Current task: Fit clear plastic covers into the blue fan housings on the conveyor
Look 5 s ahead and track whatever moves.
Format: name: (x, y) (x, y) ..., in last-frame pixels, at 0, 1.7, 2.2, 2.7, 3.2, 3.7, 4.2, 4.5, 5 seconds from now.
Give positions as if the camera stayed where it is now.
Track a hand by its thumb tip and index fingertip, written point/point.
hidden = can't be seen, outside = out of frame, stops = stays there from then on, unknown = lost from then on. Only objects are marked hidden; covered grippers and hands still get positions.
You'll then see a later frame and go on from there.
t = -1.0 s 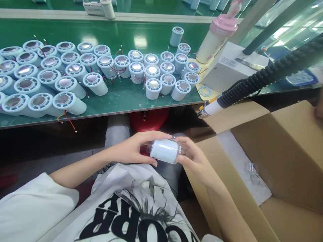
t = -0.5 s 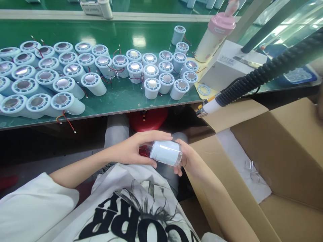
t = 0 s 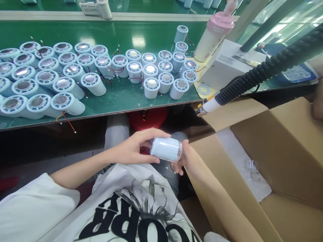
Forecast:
light blue fan housing: (165, 149) (153, 28) stops
light blue fan housing: (120, 65) (120, 65) (116, 66) (126, 108) (144, 152) (148, 154) (157, 143) (162, 141) (161, 144)
clear plastic cover: (171, 150) (155, 30) stops
clear plastic cover: hidden hidden hidden (199, 145) (167, 140) (166, 148) (164, 146) (167, 143) (167, 146)
left hand: (158, 163)/(171, 137) (141, 31)/(139, 27) (111, 71)/(123, 63) (128, 84)/(134, 102) (157, 123)/(152, 156) (162, 154)/(159, 155) (159, 158)/(164, 135) (161, 153)/(167, 131) (159, 158)/(167, 129)

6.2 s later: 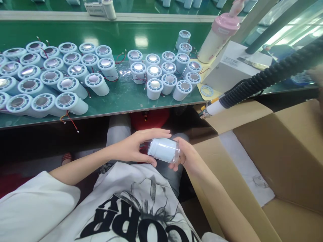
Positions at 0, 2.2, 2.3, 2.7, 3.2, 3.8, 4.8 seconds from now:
light blue fan housing: (164, 150) (161, 29) stops
light blue fan housing: (138, 72) (138, 72) (138, 72) (139, 73) (129, 108) (148, 149) (163, 140)
clear plastic cover: (170, 152) (161, 32) stops
clear plastic cover: (260, 182) hidden hidden hidden (202, 156) (170, 138) (170, 142)

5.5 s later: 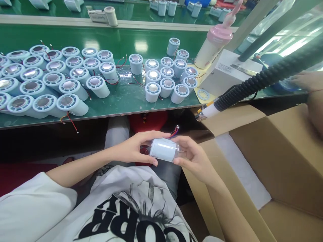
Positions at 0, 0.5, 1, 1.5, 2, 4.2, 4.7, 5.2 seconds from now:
light blue fan housing: (163, 149) (164, 151) (165, 152) (164, 150) (166, 150) (170, 38) stops
light blue fan housing: (136, 64) (136, 64) (136, 64) (136, 64) (136, 64) (138, 118) (153, 148) (162, 147)
clear plastic cover: (170, 151) (171, 152) (171, 153) (170, 151) (171, 152) (170, 41) stops
clear plastic cover: hidden hidden hidden hidden hidden (236, 151) (171, 143) (170, 150)
left hand: (158, 167)/(171, 136) (157, 167)/(171, 138) (156, 167)/(172, 138) (158, 163)/(171, 139) (158, 166)/(172, 135) (135, 93)/(145, 117) (162, 147)/(163, 144) (162, 161)/(172, 139)
right hand: (172, 159)/(172, 142) (175, 146)/(173, 144) (178, 138)/(166, 149) (177, 136)/(165, 161) (171, 164)/(173, 141) (246, 141)/(226, 143) (167, 151)/(167, 150) (173, 144)/(176, 153)

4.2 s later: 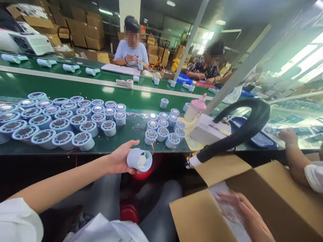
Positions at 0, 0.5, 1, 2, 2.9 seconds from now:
light blue fan housing: (139, 160) (148, 193) (157, 193) (159, 198) (160, 201)
clear plastic cover: (230, 208) (166, 190) (165, 198) (165, 200) (167, 204)
left hand: (141, 140)/(145, 160) (157, 193)/(158, 190) (156, 212)/(167, 185) (154, 216)/(168, 182) (153, 219)/(169, 186)
right hand: (235, 197)/(220, 198) (162, 200)/(162, 199) (168, 191)/(170, 203) (166, 216)/(168, 193) (173, 198)/(169, 193)

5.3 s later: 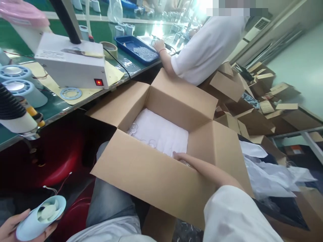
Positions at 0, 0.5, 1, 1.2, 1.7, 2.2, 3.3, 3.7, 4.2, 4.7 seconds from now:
light blue fan housing: hidden hidden outside outside outside outside (114, 216) (127, 211) (125, 216) (117, 226)
clear plastic cover: hidden (186, 161) (107, 174) (12, 233) outside outside (124, 215) (136, 210) (134, 215) (127, 225)

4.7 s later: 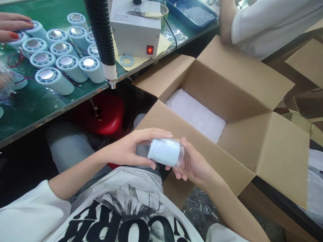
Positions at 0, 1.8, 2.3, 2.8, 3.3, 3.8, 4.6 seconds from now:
light blue fan housing: hidden hidden hidden hidden (145, 142) (147, 149) (142, 143)
clear plastic cover: hidden hidden hidden hidden (199, 141) (163, 137) (149, 144)
right hand: (179, 135)/(164, 149) (179, 125)/(177, 121) (198, 134)/(199, 132) (212, 126)/(214, 129) (223, 138)/(200, 145) (162, 143)/(158, 146) (151, 156)/(148, 143)

